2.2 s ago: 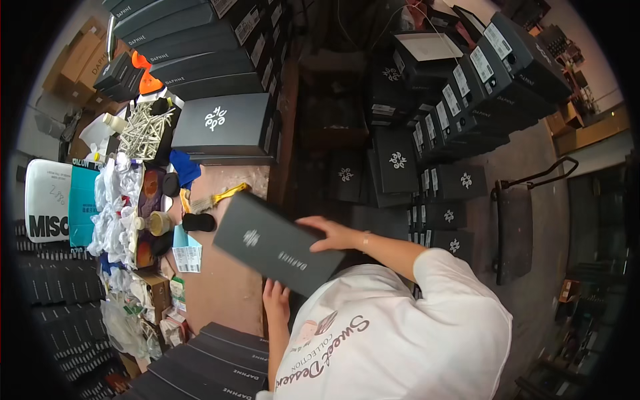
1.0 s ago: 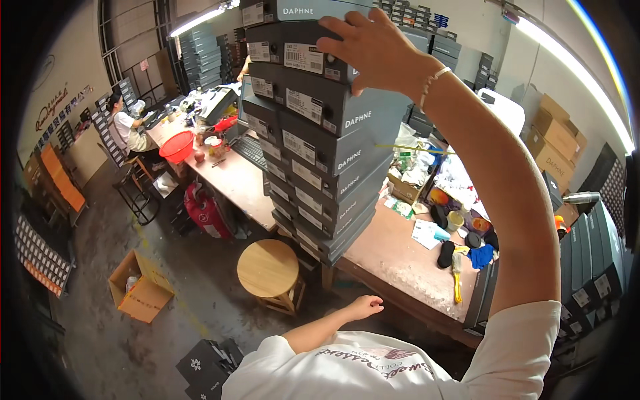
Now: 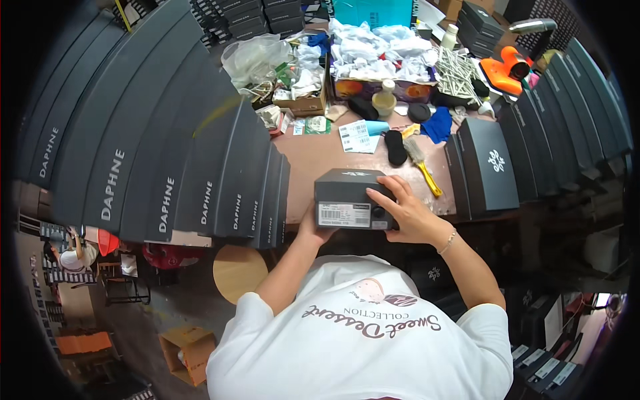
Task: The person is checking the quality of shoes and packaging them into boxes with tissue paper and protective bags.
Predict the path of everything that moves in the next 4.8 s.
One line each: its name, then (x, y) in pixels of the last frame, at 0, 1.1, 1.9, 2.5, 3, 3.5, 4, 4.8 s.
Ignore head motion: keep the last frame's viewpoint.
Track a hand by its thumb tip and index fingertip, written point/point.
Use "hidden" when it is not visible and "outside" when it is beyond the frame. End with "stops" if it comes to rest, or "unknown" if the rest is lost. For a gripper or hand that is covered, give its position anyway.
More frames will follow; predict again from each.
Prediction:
shoebox base: (352, 208) (376, 159) (376, 140) stops
shoebox lid: (350, 182) (361, 162) (319, 163) stops
white ribbed foam sheet: hidden hidden (368, 155) (409, 147) (426, 147) (426, 147) (426, 147) (396, 177)
white translucent shoe bag: hidden hidden hidden (370, 127) (371, 149) (442, 135) (442, 151) (442, 151)
white translucent shoe bag: hidden hidden hidden hidden (394, 119) (394, 119) (419, 115) (511, 150)
left hand: (321, 192)/(336, 188) (337, 170)/(339, 176) (382, 196)/(382, 174) (404, 138)/(410, 135) (367, 214)/(369, 204) (361, 209)/(366, 206) (395, 128)/(391, 114) (369, 197)/(369, 197)
right hand: (392, 230)/(370, 192) (389, 159)/(383, 169) (339, 197)/(324, 181) (367, 187)/(364, 175) (376, 158)/(371, 135) (437, 143)/(439, 129) (435, 132)/(434, 114) (428, 209)/(420, 173)

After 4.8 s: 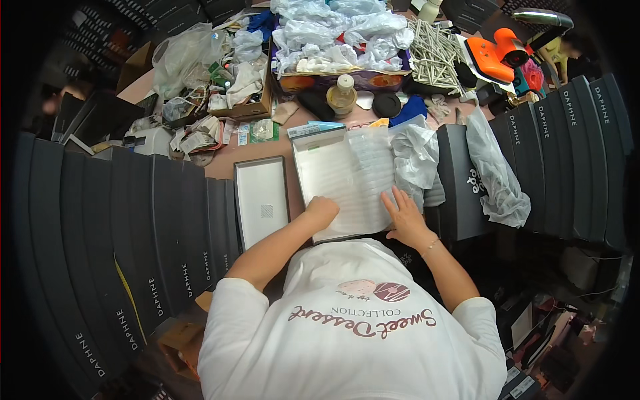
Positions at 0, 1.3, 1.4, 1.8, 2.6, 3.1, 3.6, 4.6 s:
shoebox base: (328, 185) (328, 185) (328, 185) (328, 185) (328, 185) (332, 178) (341, 184) (303, 196)
white ribbed foam sheet: (358, 185) (310, 149) (309, 152) (303, 183) (334, 180) (323, 174) (341, 179) (289, 186)
white translucent shoe bag: (416, 160) (416, 160) (416, 160) (416, 160) (416, 160) (416, 160) (408, 157) (300, 167)
left hand: (327, 213)/(328, 212) (252, 194)/(255, 189) (252, 199)/(255, 193) (249, 228)/(254, 225) (320, 202)/(300, 188) (290, 203)/(291, 190) (330, 205)/(324, 182) (290, 207)/(302, 191)
right hand: (392, 229)/(384, 194) (337, 210)/(335, 209) (339, 211)/(339, 209) (333, 196)/(325, 174) (330, 217)/(324, 187) (345, 204)/(352, 168) (411, 149)/(417, 141) (331, 224)/(326, 219)

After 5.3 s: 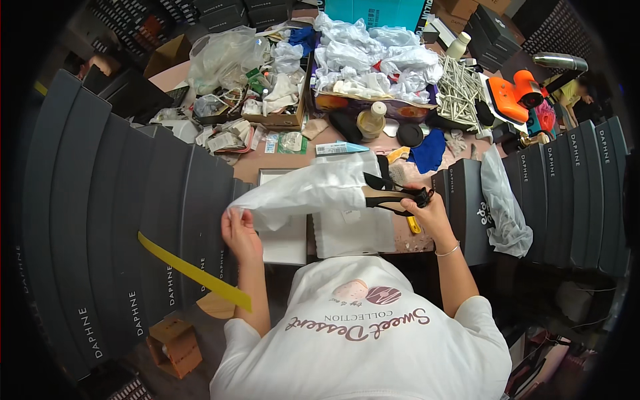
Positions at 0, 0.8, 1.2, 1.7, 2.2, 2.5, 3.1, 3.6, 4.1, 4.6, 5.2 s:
black pointed high-heel shoe: (385, 192) (300, 213) (315, 230) (321, 225) (333, 225) (341, 224) (322, 224) (324, 230) (330, 233) (323, 229) (330, 223)
white translucent shoe bag: (305, 190) (286, 199) stops
white tissue paper wad: hidden (295, 197) (295, 197) hidden hidden hidden hidden hidden hidden (346, 197) (327, 209)
left hand: (231, 208)/(233, 205) (277, 206)/(302, 198) (290, 223)/(317, 217) (298, 225)/(320, 216) (312, 221)/(327, 215) (327, 215)/(330, 209) (299, 222)/(317, 213) (301, 227)/(320, 216) (307, 226)/(328, 220) (297, 221)/(328, 225) (316, 218)/(338, 222)
right hand: (400, 203)/(406, 189) (346, 285)/(331, 244) (315, 191)/(311, 177) (319, 213)/(323, 209) (346, 218)/(342, 202) (341, 204)/(340, 201) (350, 207)/(339, 201) (343, 238)/(343, 235) (328, 223)/(330, 222) (345, 208)/(344, 197) (331, 217)/(331, 203)

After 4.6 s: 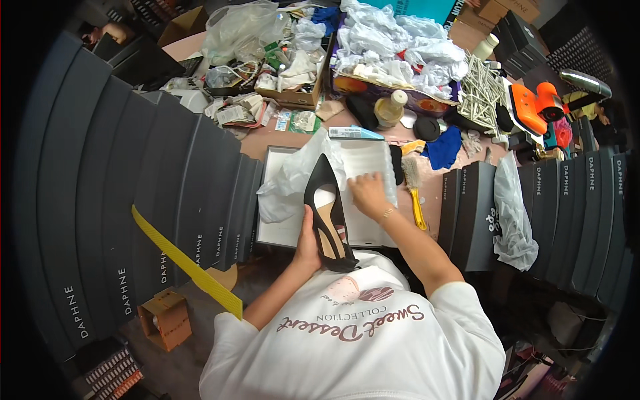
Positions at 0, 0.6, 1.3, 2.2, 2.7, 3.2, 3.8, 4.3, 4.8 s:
black pointed high-heel shoe: (328, 215) (341, 211) (350, 202) (372, 204) (354, 222) (354, 235) (342, 234) (326, 224) (314, 224)
black sponge pad: (396, 164) (396, 164) (396, 164) (391, 156) (427, 127) (356, 179) (345, 228) (333, 208) (319, 207)
white tissue paper wad: (355, 184) (335, 195) hidden hidden hidden hidden hidden hidden hidden
left hand: (303, 205)/(334, 212) (323, 203)/(345, 210) (332, 175)/(335, 170) (346, 187)/(371, 195) (333, 196)/(354, 198) (328, 195)/(346, 192) (321, 192)/(348, 197) (307, 177)/(335, 188) (293, 177)/(321, 188)
right hand: (352, 196)/(352, 184) (338, 203)/(340, 189) (339, 195)/(350, 164) (387, 170)/(391, 159) (426, 132)/(430, 121) (346, 209)/(354, 205) (334, 211)/(341, 209) (325, 224)/(328, 219) (321, 230)/(312, 221)

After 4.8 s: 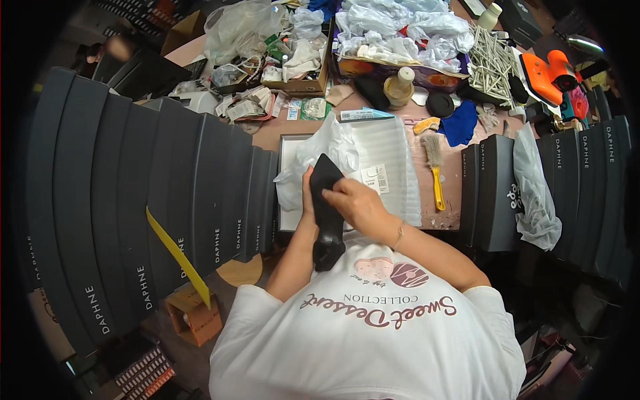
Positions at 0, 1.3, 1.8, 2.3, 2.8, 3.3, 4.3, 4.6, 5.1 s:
black pointed high-heel shoe: (327, 210) (284, 180) stops
black pointed high-heel shoe: hidden hidden hidden hidden hidden hidden (347, 189) (363, 198) (357, 202)
white translucent shoe bag: (535, 190) (535, 190) (512, 161) (379, 130) (362, 162) (370, 168) (368, 143) stops
black sponge pad: (329, 192) (446, 153) (438, 171) (438, 171) (438, 171) (438, 171) (438, 171) (418, 158) (447, 95)
left hand: (307, 165)/(336, 173) (271, 139)/(269, 132) (404, 178)/(391, 143) (317, 149)/(338, 140) (288, 158)/(312, 145) (263, 136)/(279, 127) (332, 154)/(370, 161) (352, 165)/(386, 173) (359, 171)/(368, 175)
right hand: (337, 215)/(326, 207) (421, 165)/(429, 149) (507, 180)/(507, 163) (365, 210)/(359, 198) (382, 207)/(382, 200) (438, 203)/(440, 179) (431, 162)/(438, 149) (407, 174)/(413, 161) (443, 112)/(445, 101)

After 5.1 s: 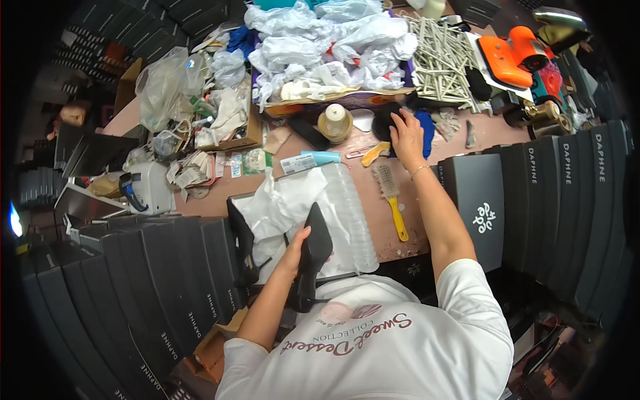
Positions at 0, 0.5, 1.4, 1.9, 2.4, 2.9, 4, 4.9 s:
black pointed high-heel shoe: (312, 255) (316, 271) (298, 258) (296, 260) (300, 264) (273, 236) (322, 228) (311, 243)
black sponge pad: (388, 122) (303, 233) (292, 264) (278, 285) (293, 309) (280, 293) (408, 193) (408, 193)
white tissue paper wad: hidden hidden hidden hidden hidden hidden (314, 212) (307, 233)
left hand: (306, 226)/(320, 223) (297, 236)/(329, 243) (272, 217)/(308, 227) (272, 226)/(307, 230) (271, 235)/(312, 235) (270, 229)/(278, 214) (315, 240)/(293, 206) (281, 238)/(311, 220)
right hand: (392, 131)/(393, 118) (314, 248)/(315, 244) (298, 269)/(294, 262) (298, 287)/(285, 282) (311, 301)/(294, 299) (314, 284)/(296, 281) (344, 234)/(358, 185) (306, 242)/(314, 225)

